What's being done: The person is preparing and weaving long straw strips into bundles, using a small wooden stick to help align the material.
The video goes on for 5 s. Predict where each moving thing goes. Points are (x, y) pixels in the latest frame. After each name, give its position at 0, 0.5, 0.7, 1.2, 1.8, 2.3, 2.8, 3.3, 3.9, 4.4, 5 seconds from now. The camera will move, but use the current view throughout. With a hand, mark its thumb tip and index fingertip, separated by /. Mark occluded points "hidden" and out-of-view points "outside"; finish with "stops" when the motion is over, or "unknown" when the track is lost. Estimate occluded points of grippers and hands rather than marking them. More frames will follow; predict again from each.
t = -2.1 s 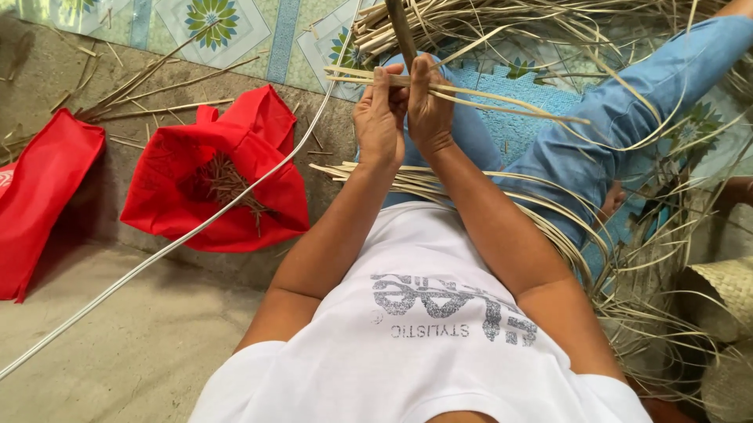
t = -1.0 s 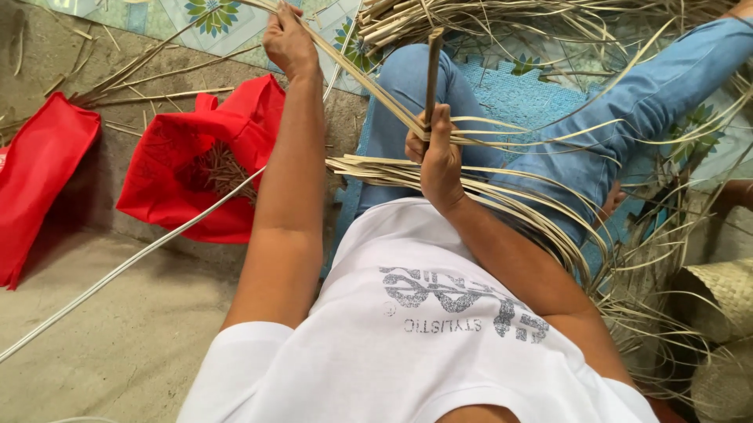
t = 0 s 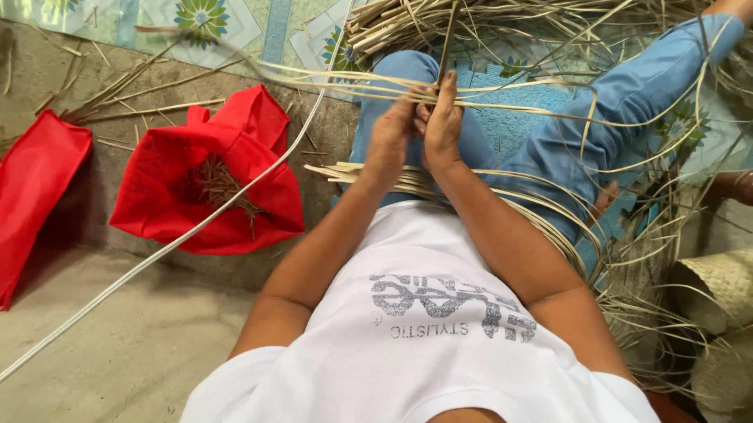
flat wooden stick: (445, 65) (411, 77) (415, 81) (416, 94) (457, 65) (438, 73) (424, 84) (428, 95) (461, 73) (470, 67) (436, 78)
small bunch of long straw strips: (438, 96) (422, 114) (416, 112) (395, 120) (421, 101) (406, 105) (405, 109) (383, 113) (439, 104) (443, 102) (479, 115)
left hand: (328, 88)/(378, 84) (369, 98)/(394, 96) (375, 89)/(393, 89) (328, 62)/(339, 61) (313, 83)/(354, 71) (420, 104)/(432, 90) (383, 86)/(398, 89) (310, 62)/(325, 60) (410, 105)/(435, 90) (439, 126)/(444, 116) (444, 129)/(432, 142)
right hand: (458, 77)/(429, 95) (417, 94)/(400, 100) (422, 99)/(399, 103) (428, 110)/(405, 127) (467, 88)/(439, 107) (451, 98)/(430, 94) (440, 104)/(415, 119) (442, 113)/(418, 131) (459, 90)/(434, 93) (476, 89)/(447, 98) (455, 88)/(439, 129)

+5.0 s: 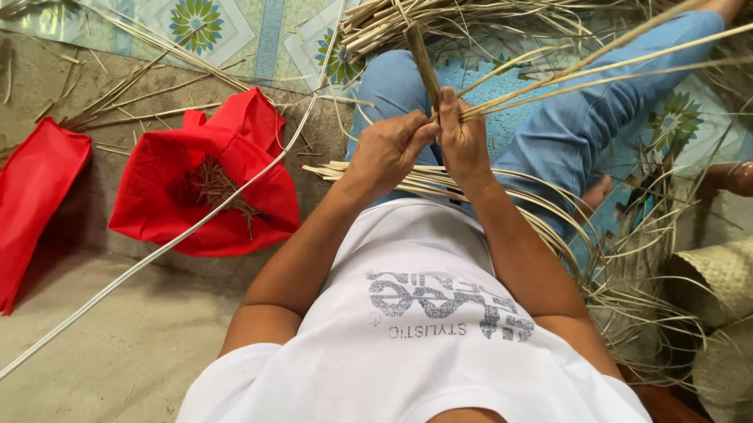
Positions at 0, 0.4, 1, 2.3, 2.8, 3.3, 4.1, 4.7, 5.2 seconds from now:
flat wooden stick: (428, 76) (452, 92) (632, 66) hidden hidden (457, 71) (494, 38) (445, 78) (403, 95)
small bunch of long straw strips: (471, 113) (474, 106) (520, 97) (474, 39) (475, 17) (438, 57) (472, 66) (402, 36) (482, 97)
left hand: (437, 127)/(425, 140) (400, 128)/(387, 148) (347, 124)/(341, 133) (376, 83)/(367, 86) (345, 76)/(335, 76) (425, 141)/(414, 141) (400, 152)/(409, 157) (367, 112)/(376, 100) (383, 129)/(393, 125)
right hand: (447, 86)/(433, 128) (465, 73)/(452, 120) (667, 45)/(625, 87) (596, 62)/(586, 49) outside (439, 96)/(438, 97) (475, 55)/(472, 73) (428, 95)/(424, 115) (388, 95)/(403, 130)

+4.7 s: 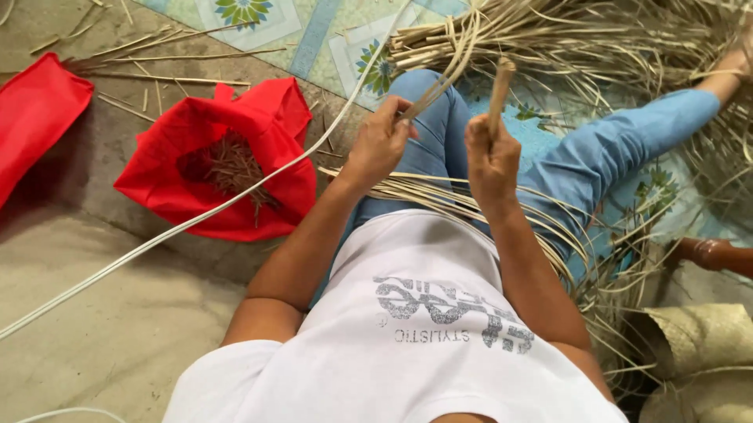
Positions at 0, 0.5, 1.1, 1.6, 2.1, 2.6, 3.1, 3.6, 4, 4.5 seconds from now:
flat wooden stick: (495, 108) (448, 114) (483, 77) (590, 63) (419, 139) (525, 64) (598, 80) (401, 79) (396, 59) (378, 86)
small bunch of long straw strips: (459, 59) (524, 133) (537, 96) (502, 89) (496, 109) (488, 110) (488, 52) (508, 87) (490, 90) (460, 118)
left hand: (407, 121)/(417, 112) (424, 142)/(434, 140) (435, 148)/(425, 164) (398, 133)/(395, 155) (415, 165)/(414, 167) (429, 177)/(424, 194) (384, 106)/(391, 113) (407, 114)/(405, 97) (405, 102)/(391, 89) (347, 53)/(361, 61)
right hand: (477, 120)/(465, 137) (435, 110)/(437, 147) (470, 79)/(476, 111) (558, 64)/(545, 62) (406, 139)/(430, 155) (510, 58)/(515, 90) (578, 80)/(544, 93) (403, 121)/(393, 121) (406, 76)/(383, 84) (389, 100)/(383, 108)

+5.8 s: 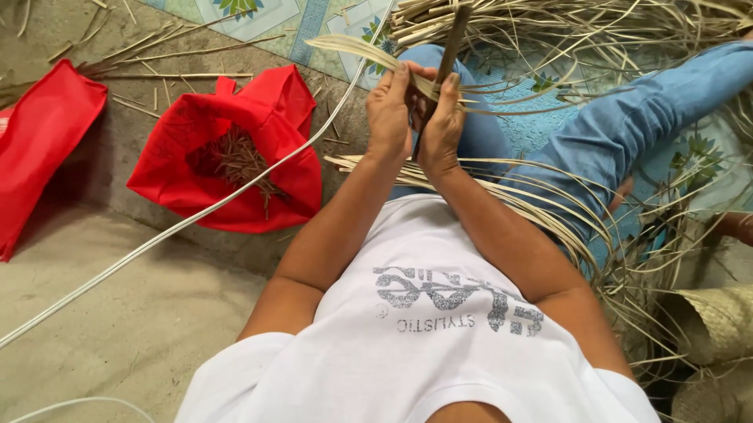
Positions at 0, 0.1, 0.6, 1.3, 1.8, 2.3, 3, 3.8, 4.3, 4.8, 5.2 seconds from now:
flat wooden stick: (441, 80) (449, 83) (473, 87) (460, 72) (444, 77) (457, 96) (431, 71) (475, 83) (479, 77) (452, 74) (486, 71)
small bunch of long straw strips: (465, 96) (454, 98) (452, 88) (461, 101) (437, 104) (414, 90) (428, 94) (409, 84) (413, 74) (409, 96) (404, 79)
left hand: (389, 65)/(405, 69) (385, 53)/(400, 60) outside (419, 88)/(429, 97) (390, 69)/(402, 74) (253, 23)/(268, 26) (392, 81)/(407, 80) (284, 41)/(294, 42) (314, 62)/(357, 47) (432, 95)/(446, 91) (321, 46)/(336, 49)
right hand: (451, 82)/(425, 84) (468, 81)/(439, 100) (493, 80)/(461, 98) (453, 89)/(443, 85) (454, 93)/(433, 111) (476, 89)/(454, 110) (412, 90)/(418, 88) (503, 75)/(470, 98) (503, 70)/(470, 89) (459, 89)/(465, 94) (507, 74)/(473, 96)

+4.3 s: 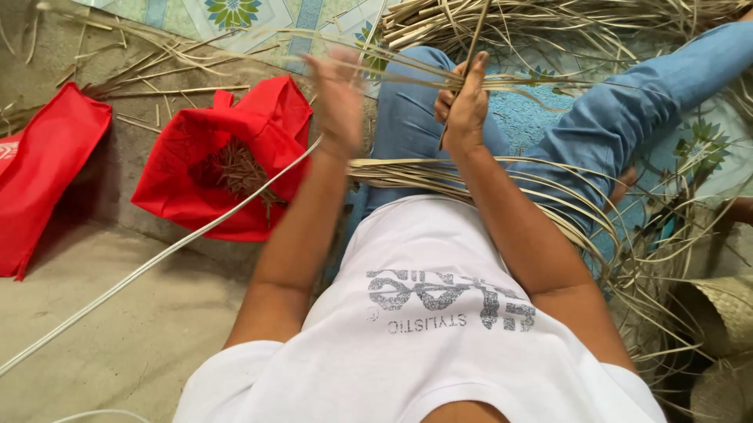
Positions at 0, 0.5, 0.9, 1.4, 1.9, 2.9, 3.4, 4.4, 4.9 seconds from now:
flat wooden stick: (467, 68) (441, 67) (472, 62) (501, 70) (544, 68) (497, 73) (476, 76) (427, 126) (369, 52)
small bunch of long straw strips: (400, 71) (398, 93) (391, 76) (334, 56) (211, 15) (413, 16) (425, 78) (397, 44) (435, 76)
left hand: (301, 65)/(344, 48) (420, 89)/(435, 85) (308, 49)/(323, 51) (145, 21)/(166, 11) (164, 24)/(174, 16) (317, 30)/(334, 22) (414, 80)/(436, 76) (307, 56)/(327, 46) (327, 69)/(342, 53)
right hand: (490, 60)/(459, 81) (448, 82)/(455, 86) (494, 63)/(462, 88) (534, 55)/(499, 82) (574, 35)/(529, 57) (663, 10)/(642, 24) (460, 62)/(452, 72) (429, 128)/(436, 153) (390, 52)/(369, 88)

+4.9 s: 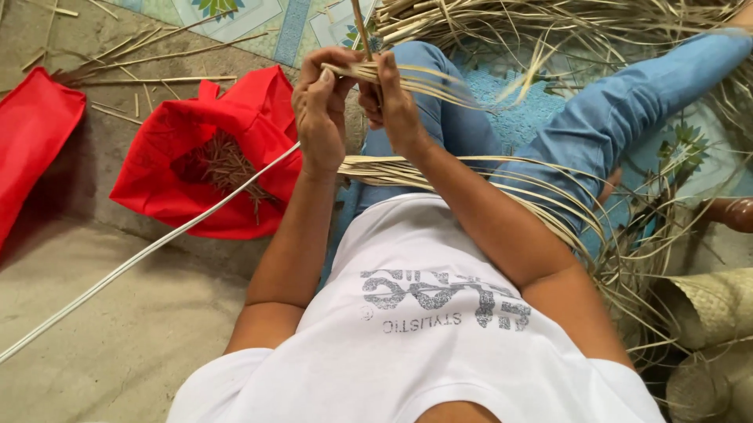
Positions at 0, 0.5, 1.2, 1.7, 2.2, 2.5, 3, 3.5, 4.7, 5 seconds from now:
flat wooden stick: (368, 56) (365, 71) (432, 71) (422, 77) (447, 97) (448, 89) (428, 90) (428, 87) (471, 107) (464, 104)
small bunch of long straw strips: (435, 82) (444, 105) (445, 90) (440, 102) (429, 109) (446, 107) (449, 117) (446, 116) (461, 123) (455, 124)
left hand: (327, 72)/(343, 57) (347, 76)/(365, 70) (265, 61)/(290, 45) (331, 75)/(361, 69) (297, 59)/(314, 59) (344, 86)/(379, 68) (383, 91)/(408, 84) (390, 91)/(410, 92) (457, 125)/(454, 93) (456, 124)/(441, 132)
right hand: (391, 57)/(367, 92) (378, 82)/(372, 90) (443, 79)/(418, 90) (429, 87)/(398, 92) (462, 97)/(439, 112) (466, 86)/(437, 115) (441, 105)/(415, 112) (447, 97)/(418, 110) (486, 103)/(465, 116) (483, 97)/(456, 125)

